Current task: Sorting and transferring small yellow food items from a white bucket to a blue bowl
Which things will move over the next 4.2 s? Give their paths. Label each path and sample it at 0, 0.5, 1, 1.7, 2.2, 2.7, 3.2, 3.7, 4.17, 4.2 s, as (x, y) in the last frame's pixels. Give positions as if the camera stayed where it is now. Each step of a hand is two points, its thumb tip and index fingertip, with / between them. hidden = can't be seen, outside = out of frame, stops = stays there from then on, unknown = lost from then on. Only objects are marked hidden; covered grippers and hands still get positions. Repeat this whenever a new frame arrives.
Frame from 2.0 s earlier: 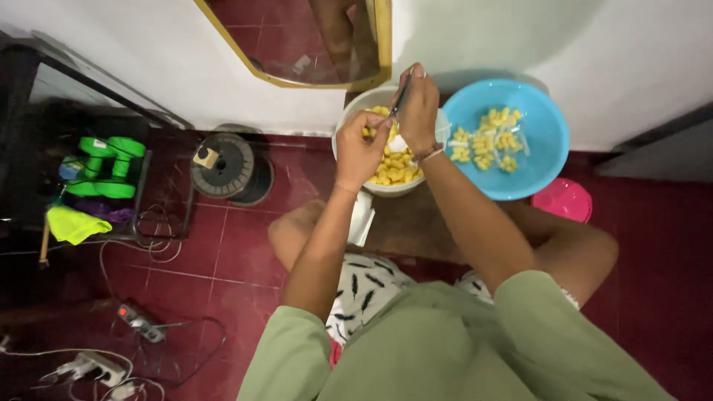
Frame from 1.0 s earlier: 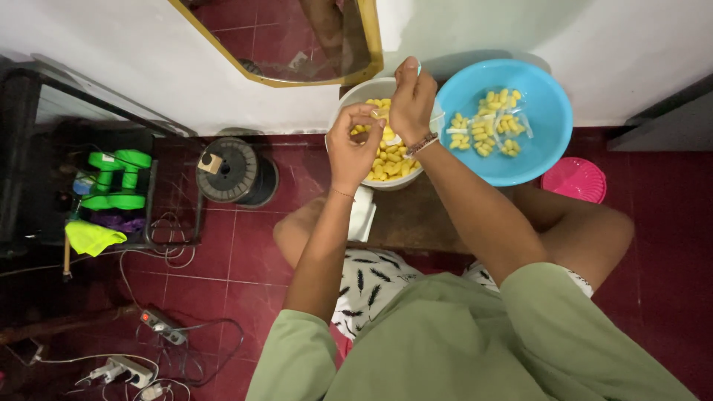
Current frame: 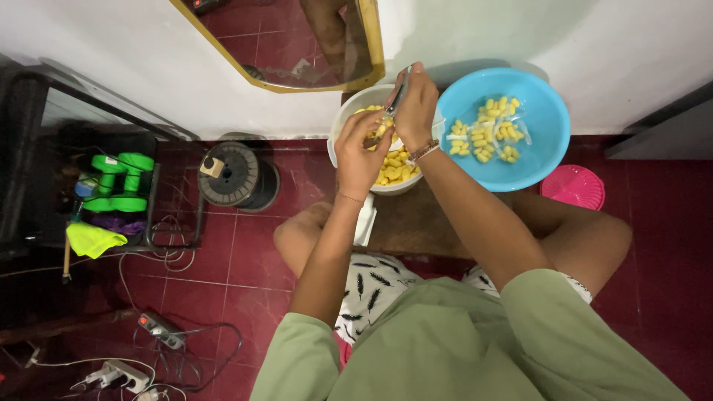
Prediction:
light blue stapler: (399, 91) (401, 92) (404, 92) (496, 85) (483, 194) (427, 209) (428, 215) stops
small clear snack bag: (382, 125) (386, 128) (388, 124) (458, 102) (480, 166) stops
small clear snack bag: hidden hidden hidden hidden hidden (354, 210) (335, 209) (364, 114) (371, 119) (372, 118)
left hand: (390, 128)/(385, 111) (393, 129)/(392, 114) (391, 128)/(391, 112) (358, 124)/(353, 106) (311, 197)/(299, 190) (357, 212)/(351, 210) (336, 210)/(333, 204) (367, 119)/(363, 109) stops
right hand: (420, 65)/(393, 99) (422, 64)/(402, 97) (424, 66)/(403, 87) (469, 96)/(484, 108) (483, 203)/(486, 185) (424, 217)/(427, 207) (418, 180)/(415, 175) (365, 114)/(364, 99) (380, 107)/(375, 105) (380, 107)/(376, 105)

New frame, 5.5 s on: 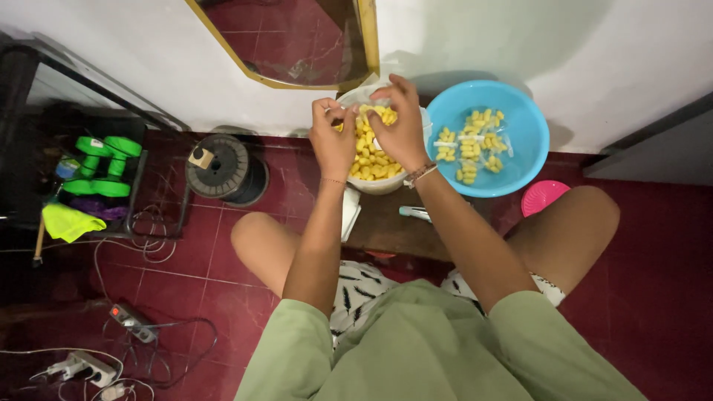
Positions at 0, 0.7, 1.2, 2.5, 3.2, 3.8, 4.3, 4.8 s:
left hand: (352, 107)/(336, 108) (358, 107)/(338, 111) (360, 119)/(353, 100) (359, 114)/(361, 106) (359, 113)/(360, 107) (359, 108)/(360, 99) (358, 111)/(359, 103) (346, 106)/(347, 102)
right hand: (370, 112)/(374, 99) (362, 121)/(358, 101) (375, 105)/(367, 101) (368, 112)/(362, 102) (365, 113)/(363, 102) (365, 111)/(362, 102) (367, 113)/(364, 105) (370, 108)/(371, 106)

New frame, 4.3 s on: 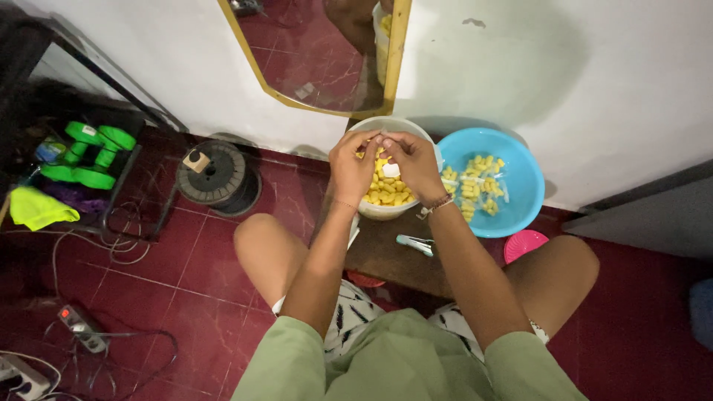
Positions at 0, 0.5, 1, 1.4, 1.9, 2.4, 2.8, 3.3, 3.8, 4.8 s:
right hand: (385, 141)/(382, 134) (389, 138)/(389, 135) (395, 135)/(396, 134) (405, 130)/(402, 131) (412, 158)/(416, 165) (405, 163)/(396, 161) (403, 159)/(397, 160) (413, 155)/(408, 159) (411, 150)/(409, 157) (410, 157)/(404, 161)

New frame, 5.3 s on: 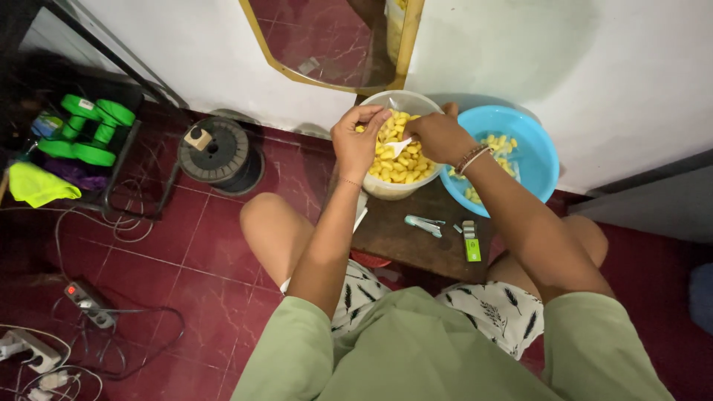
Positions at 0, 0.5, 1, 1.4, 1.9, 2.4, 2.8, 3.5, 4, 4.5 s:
white plastic spoon: (402, 145) (403, 149) (403, 151) (407, 158) (410, 161) (433, 130) (447, 90) (424, 101) (414, 101) (411, 91)
small clear snack bag: (391, 116) (391, 115) (391, 115) (392, 114) (392, 114) (394, 118) (406, 122) (402, 120) (398, 121) (394, 117)
left hand: (392, 111)/(384, 108) (392, 112)/(383, 108) (392, 112)/(384, 107) (391, 112)/(384, 107) (392, 112)/(383, 109) (393, 114)/(387, 109) (401, 119)/(397, 112) (405, 119)/(397, 111) (415, 131)/(394, 109) (408, 122)/(389, 99)
right hand: (412, 138)/(409, 142) (412, 140)/(406, 144) (412, 141)/(406, 145) (419, 146)/(413, 151) (422, 150)/(415, 154) (448, 123)/(442, 122) (468, 79)/(457, 83) (442, 89)/(441, 100) (443, 91)/(438, 106) (441, 85)/(437, 100)

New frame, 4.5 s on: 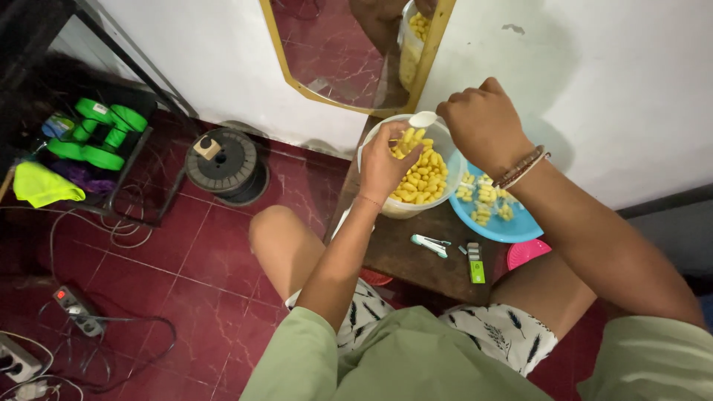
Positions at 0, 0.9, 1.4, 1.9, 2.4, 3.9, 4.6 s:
white plastic spoon: (429, 117) (427, 167) (421, 175) stops
left hand: (422, 146)/(405, 123) (410, 139)/(392, 123) (409, 130)/(397, 112) (414, 140)/(412, 132) stops
right hand: (456, 114)/(452, 127) (445, 166)/(444, 171) (411, 143)/(410, 129) (420, 139)/(418, 130) (422, 141)/(419, 131) (423, 137)/(428, 122) (424, 139)/(434, 117)

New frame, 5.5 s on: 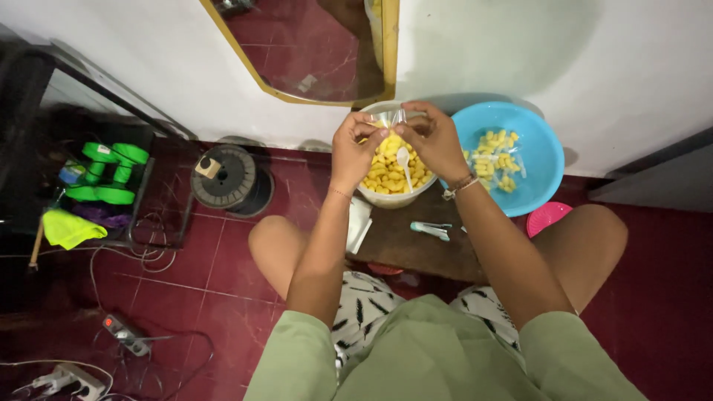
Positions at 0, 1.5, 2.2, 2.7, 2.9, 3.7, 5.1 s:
left hand: (384, 131)/(374, 120) (378, 130)/(379, 121) (378, 130)/(379, 122) (378, 131)/(380, 124) (376, 134)/(379, 128) (371, 130)/(373, 120) (383, 132)/(382, 136)
right hand: (394, 130)/(402, 104) (399, 128)/(401, 120) (403, 130)/(403, 120) (399, 133)/(401, 122) (398, 135)/(398, 123) (394, 133)/(389, 121) (395, 131)/(394, 125)

